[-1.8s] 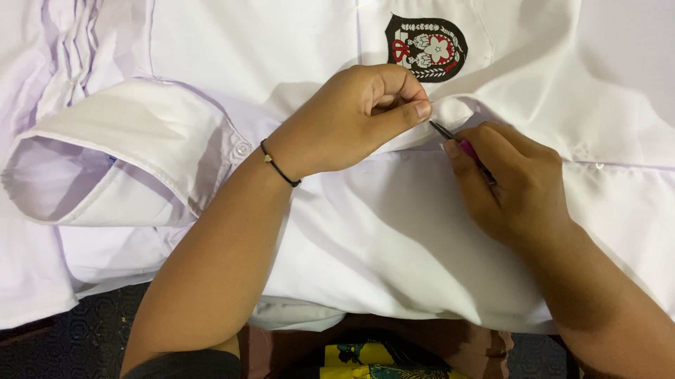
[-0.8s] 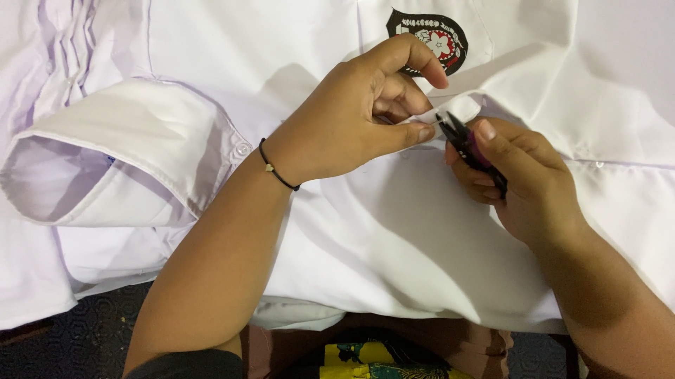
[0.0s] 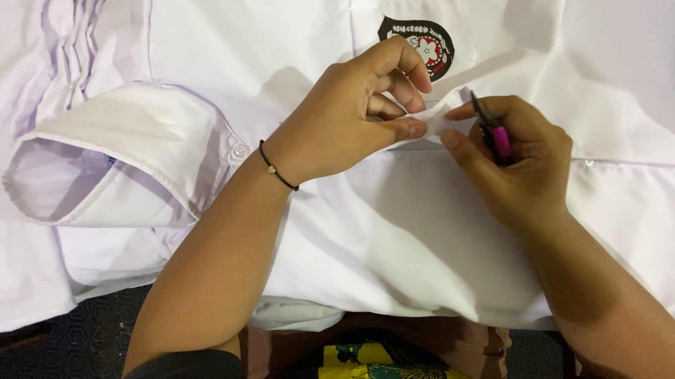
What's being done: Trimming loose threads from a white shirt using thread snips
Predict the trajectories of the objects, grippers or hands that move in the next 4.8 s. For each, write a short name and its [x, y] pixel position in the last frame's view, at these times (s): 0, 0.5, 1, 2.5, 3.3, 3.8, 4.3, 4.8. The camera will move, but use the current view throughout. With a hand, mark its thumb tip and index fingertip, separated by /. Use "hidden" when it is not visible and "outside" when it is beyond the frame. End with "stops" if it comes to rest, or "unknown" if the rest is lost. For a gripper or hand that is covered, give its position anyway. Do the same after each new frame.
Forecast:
black and pink thread snips: [494, 131] [480, 138] [471, 154] [461, 147] [456, 153] [460, 141] [492, 123] [473, 134]
left hand: [427, 127]/[420, 93] [431, 142]/[429, 110] [434, 138]/[444, 122] [423, 115]/[430, 98] [415, 115]/[413, 90] [420, 147]/[433, 122] [412, 120]/[421, 113] [419, 110]/[420, 106]
right hand: [448, 129]/[456, 115] [438, 137]/[445, 123] [435, 131]/[449, 136] [430, 134]/[447, 134] [431, 131]/[441, 131] [440, 127]/[447, 128] [471, 114]/[474, 122] [454, 133]/[459, 119]

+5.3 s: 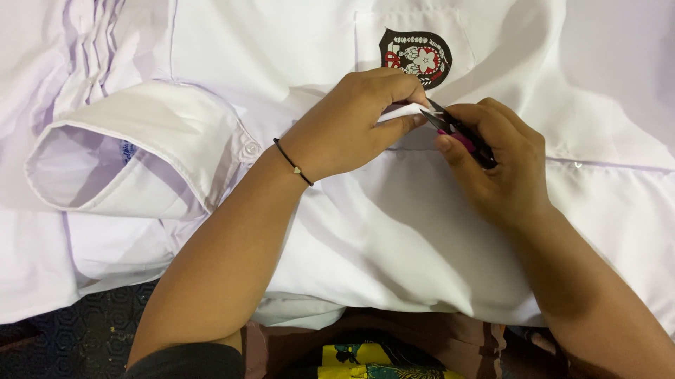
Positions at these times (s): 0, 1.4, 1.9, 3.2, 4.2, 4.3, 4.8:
black and pink thread snips: [463, 135] [466, 136] [469, 138] [504, 93] [509, 102] stops
left hand: [421, 117]/[423, 118] [420, 116]/[422, 116] [421, 113]/[419, 115] [434, 117]/[447, 111] [430, 138]/[434, 120] [427, 135]/[433, 122] [421, 138]/[427, 125]
right hand: [443, 133]/[446, 116] [444, 135]/[445, 114] [447, 132]/[446, 120] [509, 99]/[494, 90] [512, 105]/[498, 91] [514, 107]/[497, 90] [514, 109]/[499, 97]

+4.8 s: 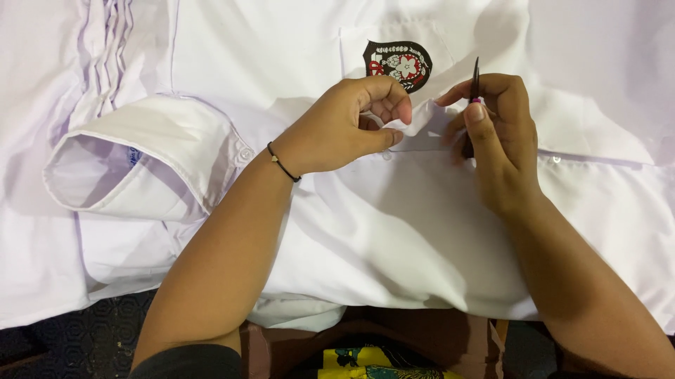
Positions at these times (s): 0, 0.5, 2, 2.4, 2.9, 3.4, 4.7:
black and pink thread snips: [475, 101] [496, 106] [588, 66] [608, 111] [538, 87] [518, 96] [513, 100]
white shirt with pocket crest: [382, 179] [388, 183] [414, 173] [417, 171] [420, 174] stops
left hand: [400, 137]/[404, 124] [358, 76]/[349, 62] [493, 99]/[484, 100] [479, 104]/[474, 110] [461, 91]/[475, 88] [478, 69]/[473, 72] [476, 67]/[475, 69]
right hand: [476, 104]/[467, 96] [484, 108]/[488, 101] [563, 64]/[570, 67] [592, 71]/[601, 88] [522, 91]/[508, 93] [531, 96]/[534, 105] [528, 91]/[530, 108]

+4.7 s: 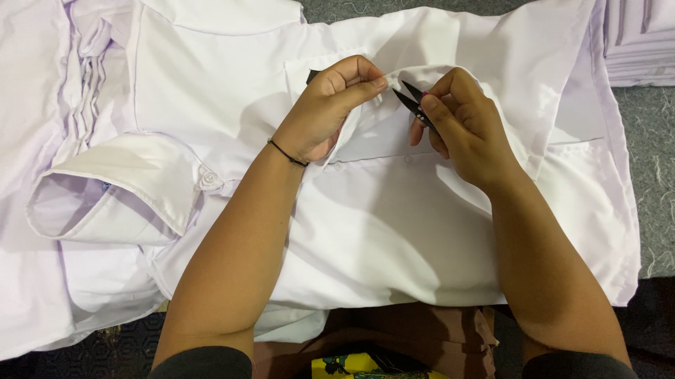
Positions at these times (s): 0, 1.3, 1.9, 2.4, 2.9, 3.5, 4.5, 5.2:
left hand: [384, 83]/[384, 85] [384, 84]/[384, 86] [385, 83]/[386, 84] [385, 83]/[388, 85] [385, 84]/[389, 86] [385, 85]/[389, 86] [392, 92]/[398, 86] [392, 93]/[396, 85]
right hand: [427, 98]/[432, 111] [426, 99]/[431, 113] [426, 100]/[432, 112] [425, 99]/[432, 111] [424, 102]/[430, 115] [424, 105]/[427, 116] [434, 89]/[401, 124] [422, 94]/[412, 131]

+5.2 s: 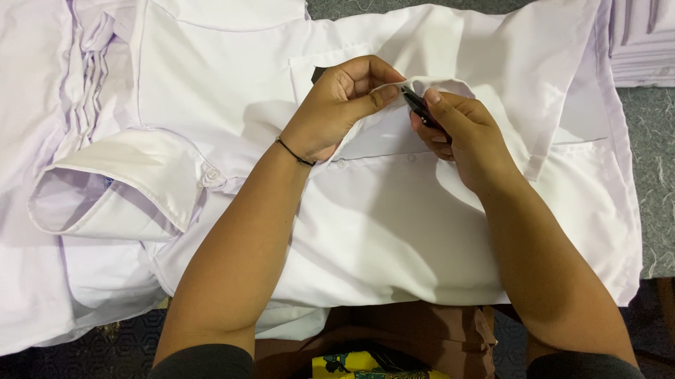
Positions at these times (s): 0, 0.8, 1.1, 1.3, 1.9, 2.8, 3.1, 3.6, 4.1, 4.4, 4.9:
black and pink thread snips: [424, 109] [448, 100] [447, 101] [445, 106] [438, 111] [439, 107] [444, 108] [439, 105] [445, 101] [452, 97] [443, 102]
left hand: [397, 90]/[401, 82] [396, 97]/[398, 76] [400, 103]/[398, 79] [404, 104]/[398, 82] [406, 100]/[399, 83] [409, 103]/[402, 104] [405, 98]/[394, 103] [402, 99]/[395, 102] [405, 101]/[400, 103] [401, 96]/[397, 103] [401, 97]/[401, 109]
right hand: [428, 92]/[417, 129] [414, 111]/[418, 99] [409, 112]/[418, 97] [410, 108]/[419, 103] [409, 105]/[421, 108] [417, 105]/[428, 113] [421, 105]/[433, 113] [410, 100]/[414, 100] [421, 93]/[425, 100] [423, 90]/[430, 80] [418, 91]/[422, 102]

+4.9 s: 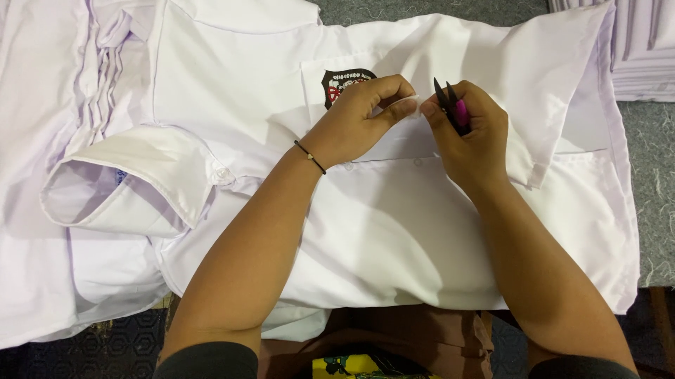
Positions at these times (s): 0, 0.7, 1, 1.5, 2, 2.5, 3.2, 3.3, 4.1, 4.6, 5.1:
black and pink thread snips: [454, 108] [461, 105] [455, 110] [443, 99] [434, 111] [434, 113] [435, 113] [438, 114] [440, 114] [442, 115] [458, 101]
left hand: [414, 102]/[413, 114] [413, 98]/[413, 113] [413, 99]/[413, 113] [402, 76]/[398, 96] [408, 89]/[409, 105] [408, 92]/[413, 111] [407, 94]/[410, 109] [407, 92]/[408, 111] [404, 85]/[405, 105] [404, 87]/[404, 106] [403, 82]/[410, 96]
right hand: [429, 97]/[433, 107] [446, 91]/[445, 110] [429, 99]/[435, 112] [447, 102]/[433, 94] [419, 115]/[428, 101] [419, 115]/[429, 106] [419, 112]/[433, 113] [419, 112]/[431, 110] [419, 113]/[431, 108] [421, 110]/[432, 110] [451, 100]/[449, 92]

